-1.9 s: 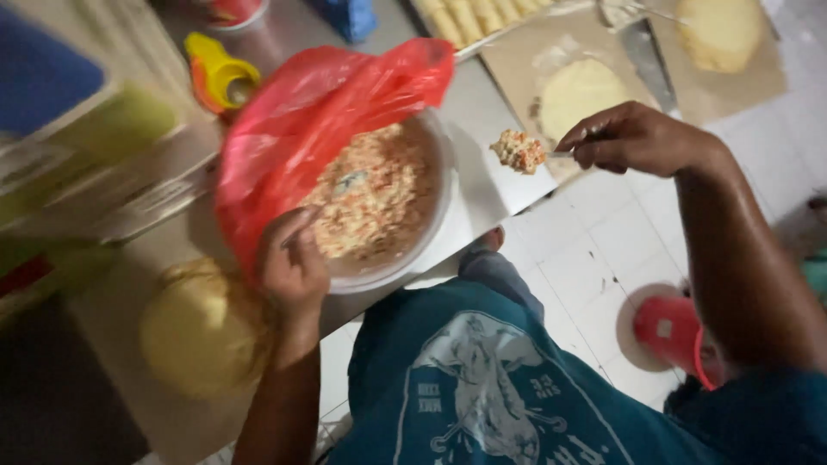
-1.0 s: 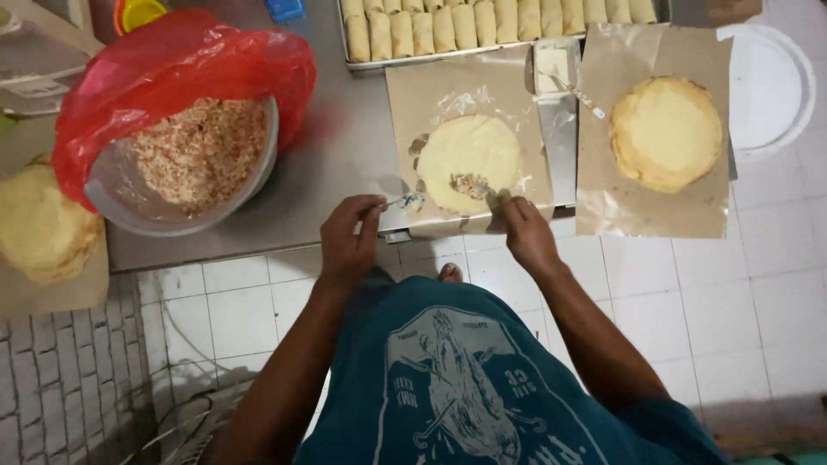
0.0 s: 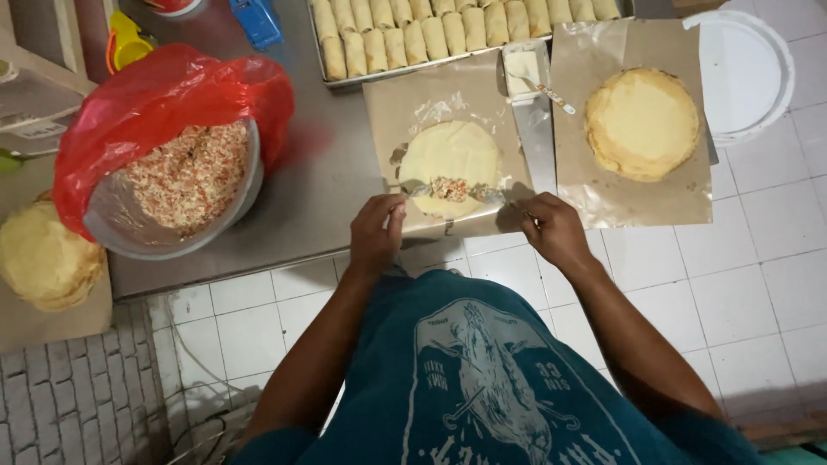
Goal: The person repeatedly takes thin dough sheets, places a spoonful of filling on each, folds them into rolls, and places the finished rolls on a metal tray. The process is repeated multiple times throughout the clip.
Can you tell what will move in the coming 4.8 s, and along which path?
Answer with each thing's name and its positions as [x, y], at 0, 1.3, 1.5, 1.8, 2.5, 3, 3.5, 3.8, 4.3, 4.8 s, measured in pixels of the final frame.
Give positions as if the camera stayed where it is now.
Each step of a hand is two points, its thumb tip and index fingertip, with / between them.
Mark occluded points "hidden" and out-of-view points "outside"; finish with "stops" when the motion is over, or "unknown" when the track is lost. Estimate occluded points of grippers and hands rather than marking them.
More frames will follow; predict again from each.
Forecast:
metal spoon: [494, 196] [445, 176] [323, 159] [102, 168] [209, 64] stops
metal spoon: [412, 192] [360, 191] [248, 186] [152, 198] hidden hidden hidden hidden hidden hidden
thin yellow dough sheet: [450, 168] [450, 168] [450, 168] [450, 168] [455, 167] [444, 189] [442, 186] [438, 184] [443, 173] [447, 169]
left hand: [402, 207]/[405, 200] [348, 214]/[353, 205] [250, 215]/[251, 204] [175, 217]/[179, 207] [446, 165]/[453, 163] [504, 171]/[499, 173] [493, 160]/[491, 160] [475, 157]/[478, 157] [452, 152]/[454, 157] [419, 153]/[426, 154]
right hand: [522, 214]/[516, 208] [486, 194]/[476, 188] [391, 175]/[383, 164] [228, 184]/[220, 182] [483, 212]/[488, 206] [485, 196]/[491, 194] [478, 198]/[490, 184] [464, 191]/[475, 184] [448, 197]/[458, 188] [417, 208]/[422, 211]

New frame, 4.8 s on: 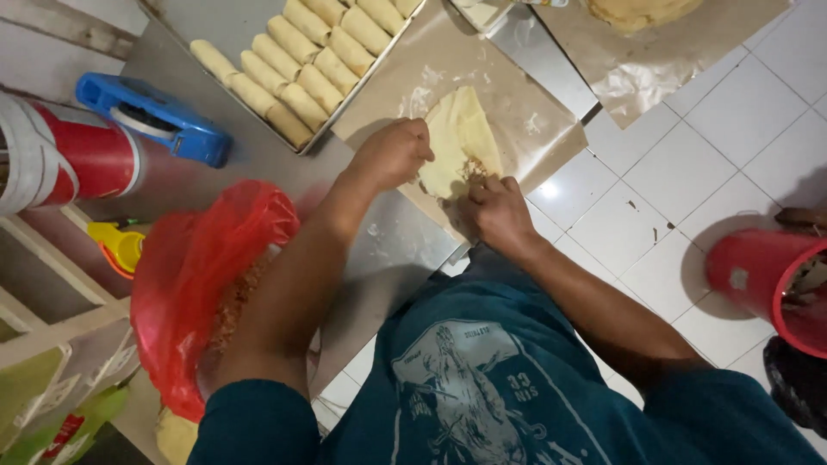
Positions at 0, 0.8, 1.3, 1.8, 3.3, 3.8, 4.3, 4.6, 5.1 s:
thin yellow dough sheet: [457, 145] [464, 136] [475, 148] [457, 143] [460, 149] stops
left hand: [428, 158]/[434, 153] [451, 161]/[457, 159] [465, 120]/[490, 98] [385, 190]/[380, 177] [444, 204]/[440, 189] [430, 211]/[426, 194] [408, 233]/[398, 218] [387, 265]/[366, 255] unknown
right hand: [461, 210]/[468, 209] [477, 192]/[483, 188] [509, 183]/[513, 181] [490, 132]/[499, 126] [467, 145]/[471, 135] [478, 42]/[460, 25] [484, 45]/[483, 25] [507, 124]/[493, 103] [507, 137]/[506, 113]

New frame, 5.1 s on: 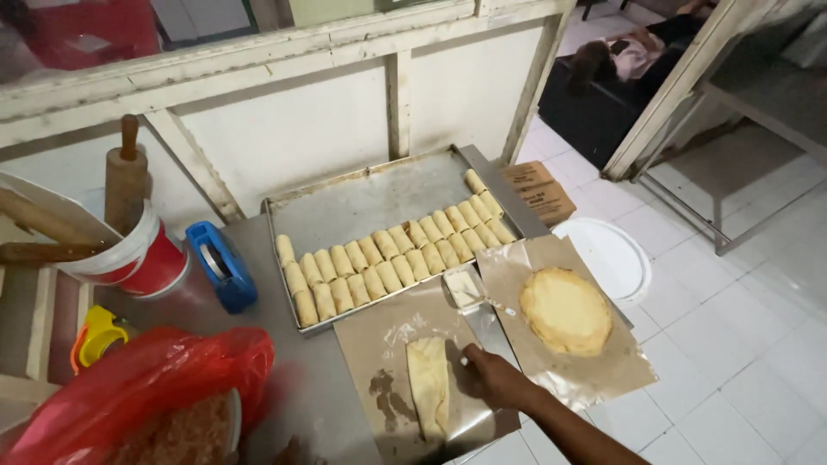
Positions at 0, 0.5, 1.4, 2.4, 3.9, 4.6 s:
right hand: [465, 386]/[469, 368] [468, 374]/[465, 368] [456, 344]/[438, 334] [435, 351]/[401, 352] [448, 423]/[450, 419] [446, 381]/[447, 374]

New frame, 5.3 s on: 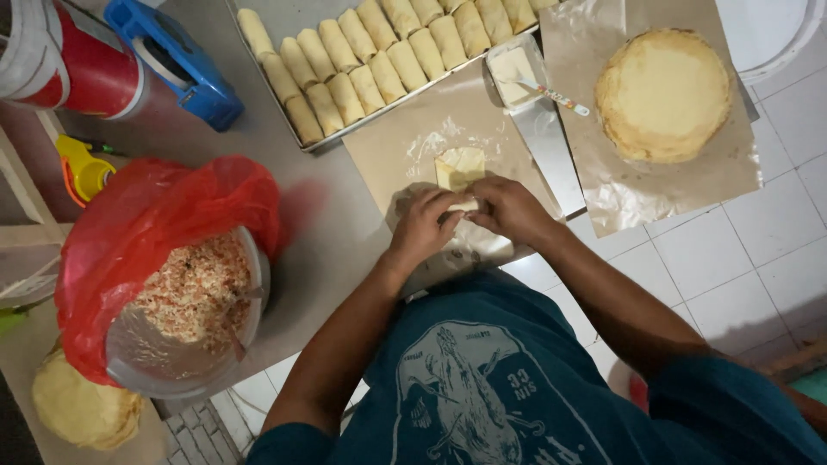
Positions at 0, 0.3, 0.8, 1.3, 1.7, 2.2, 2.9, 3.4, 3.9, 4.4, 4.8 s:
thin yellow dough sheet: [461, 185] [461, 180] [457, 181] [454, 175] [447, 162] [454, 148] [327, 85] [277, 19] stops
left hand: [463, 213]/[465, 199] [461, 203]/[458, 193] [457, 195]/[457, 177] [454, 185]/[453, 163] [449, 174]/[451, 153] [443, 196]/[399, 161] [357, 234]/[324, 203] [354, 260]/[336, 224] [357, 256]/[334, 226] [374, 270]/[367, 256] [504, 262]/[496, 238]
right hand: [467, 218]/[467, 195] [467, 216]/[468, 200] [464, 199]/[463, 181] [466, 183]/[465, 167] [460, 178]/[457, 162] [454, 157]/[455, 137] [304, 84]/[323, 88] [249, 28]/[267, 3] [262, 24]/[256, 22] [465, 281]/[461, 268] [629, 294]/[639, 263]

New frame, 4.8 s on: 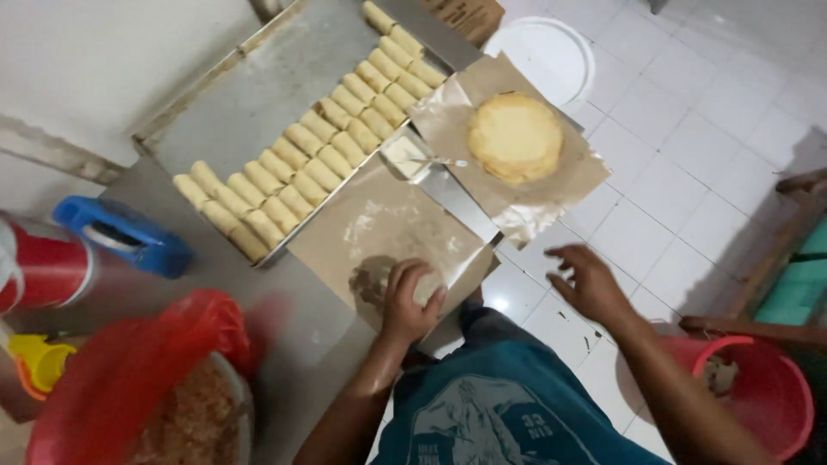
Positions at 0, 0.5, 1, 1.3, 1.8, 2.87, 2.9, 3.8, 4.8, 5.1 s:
left hand: [445, 285]/[432, 269] [507, 182]/[512, 172] [509, 163]/[505, 145] [507, 146]/[507, 146] [510, 155]/[515, 152] [547, 111]/[548, 114] [546, 112]/[547, 115] [549, 108]/[553, 108] [496, 111]/[494, 96] [493, 103]/[494, 102]
right hand: [551, 276]/[547, 250] [532, 171]/[532, 161] [531, 146]/[529, 143] [533, 135]/[526, 129] [569, 121]/[560, 115] [619, 110]/[616, 109] [618, 110]/[615, 108] [563, 100]/[565, 98] [568, 85]/[561, 82] [530, 88]/[523, 85]

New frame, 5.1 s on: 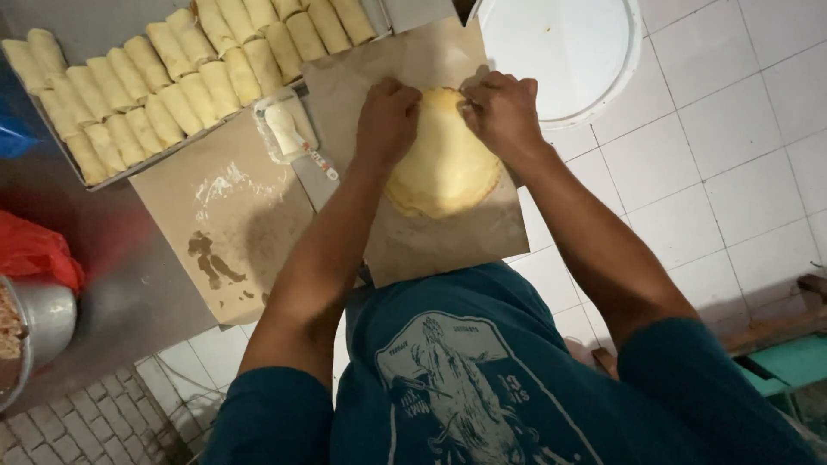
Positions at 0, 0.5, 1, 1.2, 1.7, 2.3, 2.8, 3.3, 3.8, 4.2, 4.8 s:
left hand: [412, 103]/[419, 102] [433, 111]/[434, 96] [441, 112]/[435, 112] [445, 110]/[437, 106] [450, 115]/[440, 105] [449, 116]/[441, 103] [449, 121]/[435, 103] [449, 117]/[443, 105] [455, 118]/[445, 106] [455, 113]/[444, 105] [453, 111]/[446, 103]
right hand: [465, 106]/[461, 96] [459, 111]/[463, 98] [449, 127]/[442, 120] [460, 112]/[453, 101] [458, 120]/[454, 94] [458, 125]/[454, 105] [474, 104]/[466, 92] [475, 114]/[465, 99] [466, 122]/[466, 98] [471, 119]/[467, 98] [472, 103]/[468, 81]

